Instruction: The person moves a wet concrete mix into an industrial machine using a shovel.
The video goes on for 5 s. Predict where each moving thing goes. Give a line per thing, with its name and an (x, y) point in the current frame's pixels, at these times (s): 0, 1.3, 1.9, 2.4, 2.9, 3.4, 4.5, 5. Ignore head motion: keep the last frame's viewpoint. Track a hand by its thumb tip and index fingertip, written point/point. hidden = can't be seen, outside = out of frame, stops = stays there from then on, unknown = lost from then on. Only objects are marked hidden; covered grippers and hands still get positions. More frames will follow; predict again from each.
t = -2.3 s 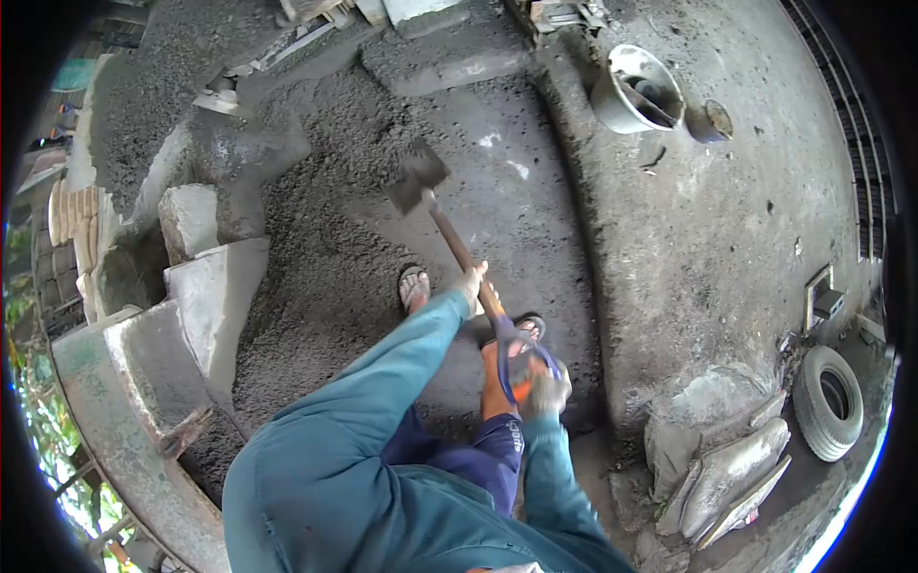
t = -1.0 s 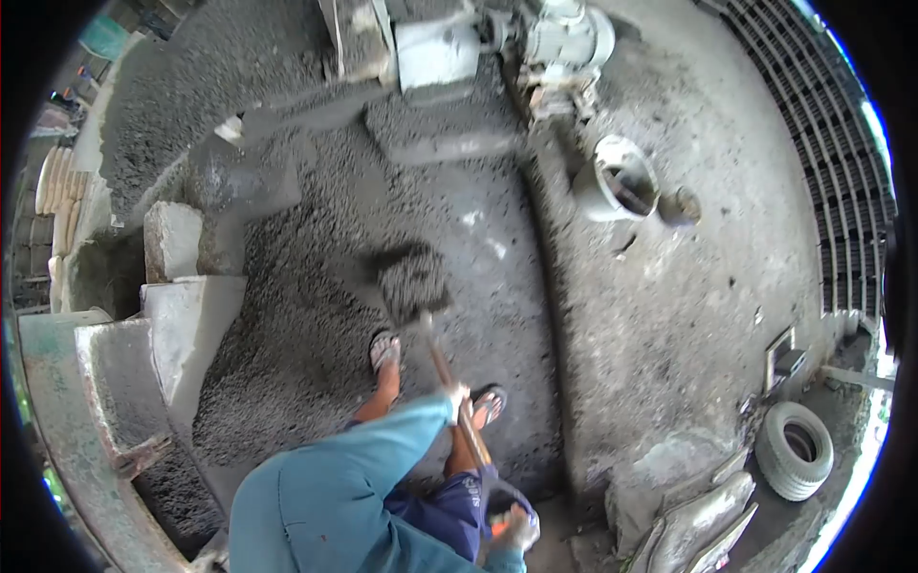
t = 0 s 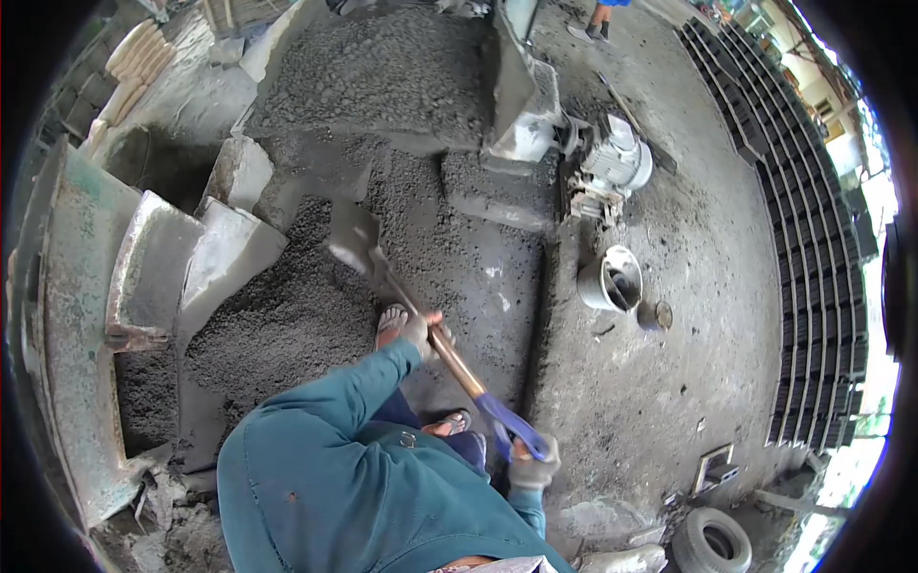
shovel with wooden shaft and blue D-handle: (435, 338) (409, 375) (375, 260) (412, 263) (417, 357) (419, 404) (390, 268) (418, 241)
left hand: (438, 313)/(438, 321) (420, 399)/(418, 400) (359, 293)/(343, 302) (389, 299)/(376, 304) (423, 354)/(420, 352) (440, 426)/(440, 435) (390, 289)/(386, 304) (363, 304)/(360, 318)
right hand: (519, 437)/(532, 434) (421, 462)/(427, 454) (343, 315)/(342, 316) (414, 334)/(417, 330) (427, 446)/(429, 447) (454, 522)/(455, 523) (385, 326)/(385, 329) (430, 315)/(427, 317)

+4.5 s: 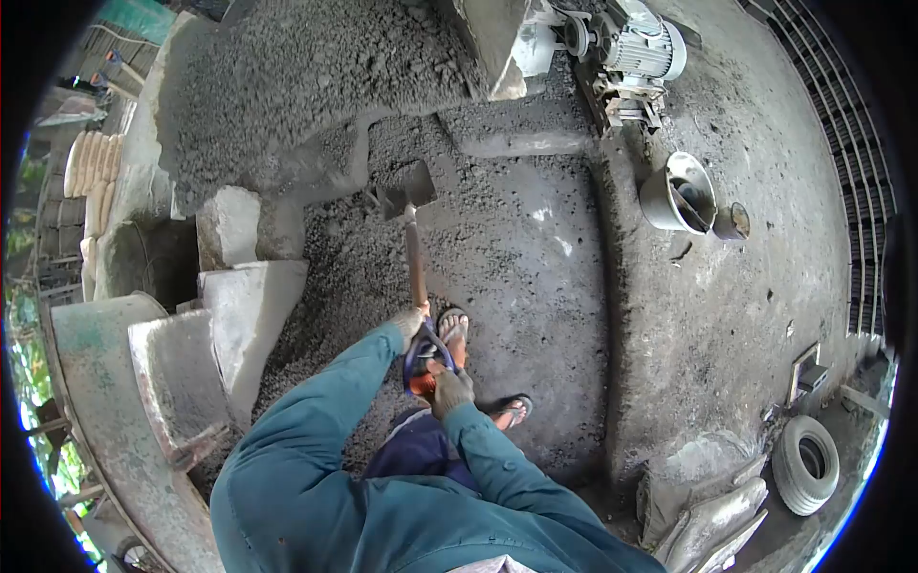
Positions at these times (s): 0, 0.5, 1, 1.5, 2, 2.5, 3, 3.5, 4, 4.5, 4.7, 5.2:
shovel with wooden shaft and blue D-handle: (417, 279) (442, 223) (490, 369) (515, 408) (445, 447) (431, 487) (494, 369) (398, 377) (462, 438) (486, 360) (512, 296) (289, 274)
left hand: (428, 300)/(430, 319) (404, 325)/(407, 338) (501, 361)/(499, 361) (554, 452)/(550, 452) (384, 422)/(400, 430) (385, 485)/(399, 479) (471, 353)/(484, 356) (381, 357)/(385, 363) (442, 421)/(446, 426) (433, 286)/(433, 323) outside/(360, 30) (184, 147)/(223, 165)
right hand: (434, 361)/(436, 360) (486, 304)/(483, 306) (537, 470)/(541, 467) (585, 511)/(580, 510) (619, 428)/(622, 423) (554, 377)/(551, 367) (673, 325)/(674, 311) (519, 347)/(519, 337) (623, 418)/(621, 415) (701, 439)/(683, 445) (724, 556)/(748, 515) (585, 445)/(597, 433)

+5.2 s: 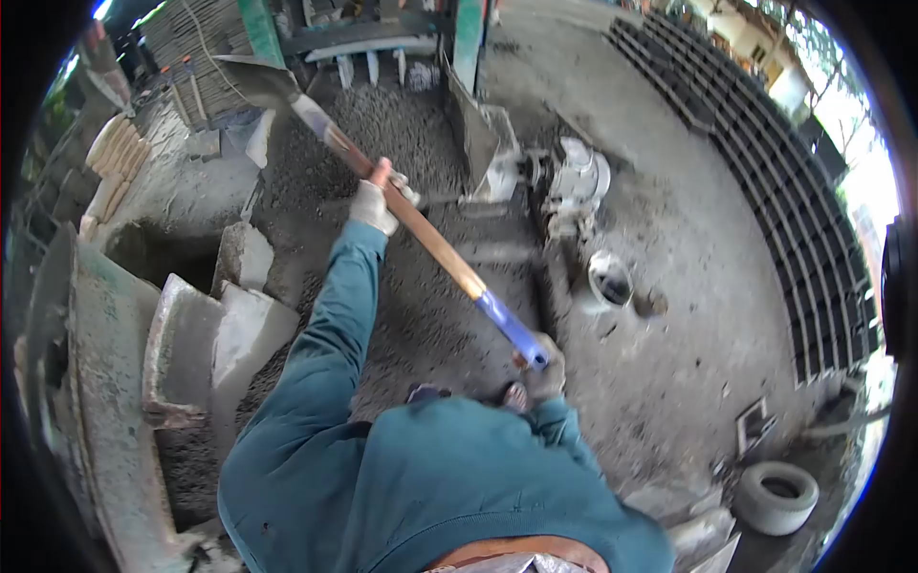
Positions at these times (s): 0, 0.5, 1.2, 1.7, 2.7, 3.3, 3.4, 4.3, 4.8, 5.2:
shovel with wooden shaft and blue D-handle: (409, 218) (446, 349) (515, 364) (468, 335) (504, 417) (462, 389) (455, 400) (467, 278) (436, 356) (428, 406)
left hand: (385, 162)/(391, 177) (419, 323)/(425, 335) (520, 372)/(519, 377) (469, 355)/(466, 354) (472, 392)/(483, 406) (461, 365)/(463, 375) (460, 384)/(460, 391) (487, 311)/(511, 316) (446, 396)/(463, 388) (441, 431)/(448, 433)
right hand: (518, 347)/(524, 339) (586, 370)/(585, 365) (574, 430)/(572, 435) (469, 393)/(473, 395) (632, 445)/(625, 444) (591, 445)/(590, 439) (594, 448)/(594, 442) (518, 459)/(518, 449) (504, 507)/(498, 502) (505, 539)/(498, 538)

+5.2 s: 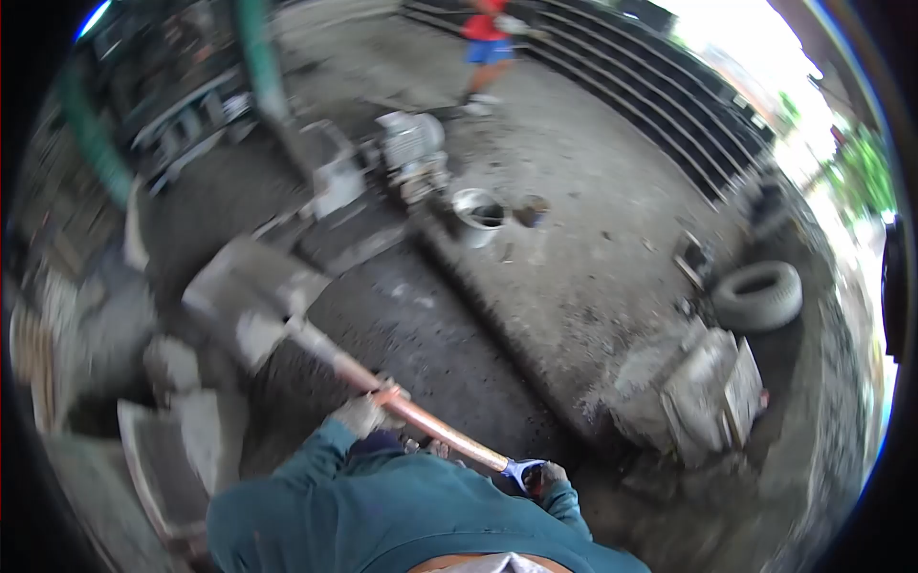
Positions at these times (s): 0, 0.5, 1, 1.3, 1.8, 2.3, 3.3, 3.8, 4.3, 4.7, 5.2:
shovel with wooden shaft and blue D-handle: (376, 387) (334, 328) (276, 241) (250, 209) (361, 254) (382, 283) (320, 139) (247, 108) (267, 172) (356, 315) (350, 421)
left hand: (390, 391)/(401, 393) (315, 286)/(318, 296) (263, 212)/(260, 222) (231, 177)/(233, 184) (340, 208)/(339, 220) (372, 250)/(370, 256) (263, 143)/(291, 135) (207, 188)/(249, 149) (216, 163)/(222, 171) (317, 302)/(320, 304) (294, 449)/(308, 452)
right hand: (533, 466)/(526, 469) (529, 424)/(529, 432) (441, 314)/(438, 326) (331, 241)/(331, 247) (565, 353)/(562, 357) (570, 376)/(566, 384) (606, 90)/(605, 77) outside (381, 152)/(388, 145) (495, 249)/(495, 247) (442, 311)/(432, 306)

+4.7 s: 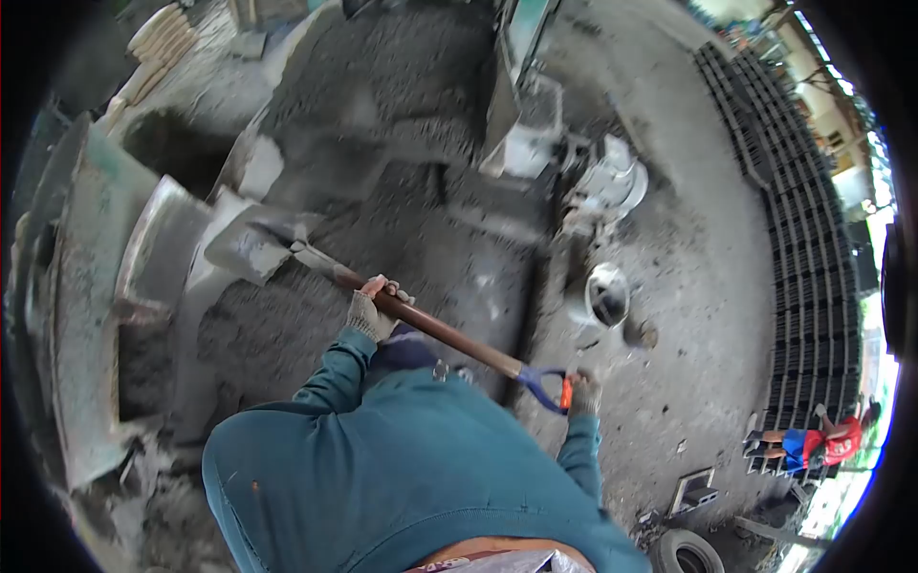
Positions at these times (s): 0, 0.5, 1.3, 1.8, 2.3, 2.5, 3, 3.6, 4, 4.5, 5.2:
shovel with wooden shaft and blue D-handle: (404, 312) (309, 395) (359, 348) (350, 411) (419, 277) (433, 218) (359, 305) (480, 346) (387, 340) (370, 398) (440, 208)
left hand: (379, 277)/(380, 281) (249, 371)/(259, 379) (362, 337)/(365, 340) (340, 392)/(353, 403) (418, 223)/(414, 246) (453, 151)/(445, 168) (338, 256)/(341, 272) (468, 331)/(469, 338) (382, 332)/(381, 334) (369, 379)/(371, 387) (458, 157)/(452, 173)
right hand: (569, 372)/(572, 368) (471, 381)/(469, 368) (482, 362)/(483, 359) (481, 454)/(482, 452) (506, 437)/(507, 435) (448, 415)/(464, 412) (486, 397)/(490, 394) (594, 381)/(590, 379) (488, 359)/(488, 353) (487, 472)/(487, 470) (465, 396)/(472, 395)

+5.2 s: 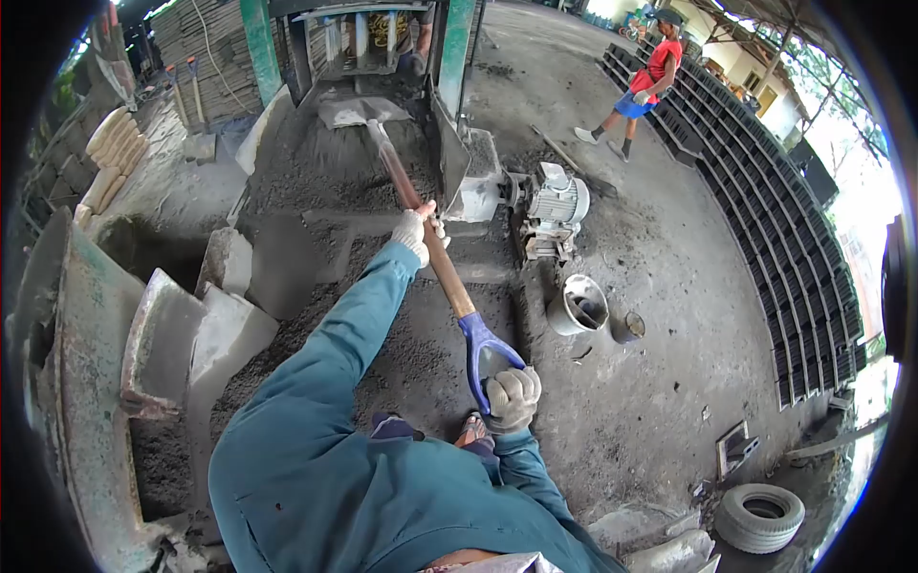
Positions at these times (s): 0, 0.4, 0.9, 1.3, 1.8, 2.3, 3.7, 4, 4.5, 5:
shovel with wooden shaft and blue D-handle: (429, 239) (374, 323) (417, 350) (427, 324) (371, 333) (416, 389) (337, 272) (365, 296) (410, 387) (424, 348)
left hand: (431, 200)/(429, 214) (327, 281)/(343, 287) (414, 335)/(421, 342) (424, 315)/(425, 320) (380, 324)/(379, 327) (386, 370)/(392, 374) (343, 263)/(345, 264) (380, 289)/(380, 289) (383, 368)/(391, 372) (410, 316)/(411, 323)
right hand: (492, 390)/(499, 385) (526, 374)/(526, 372) (528, 372)/(529, 372) (514, 335)/(515, 336) (477, 343)/(478, 343) (562, 387)/(563, 388) (384, 259)/(391, 263) (442, 288)/(446, 284) (548, 386)/(549, 385) (565, 387)/(564, 387)

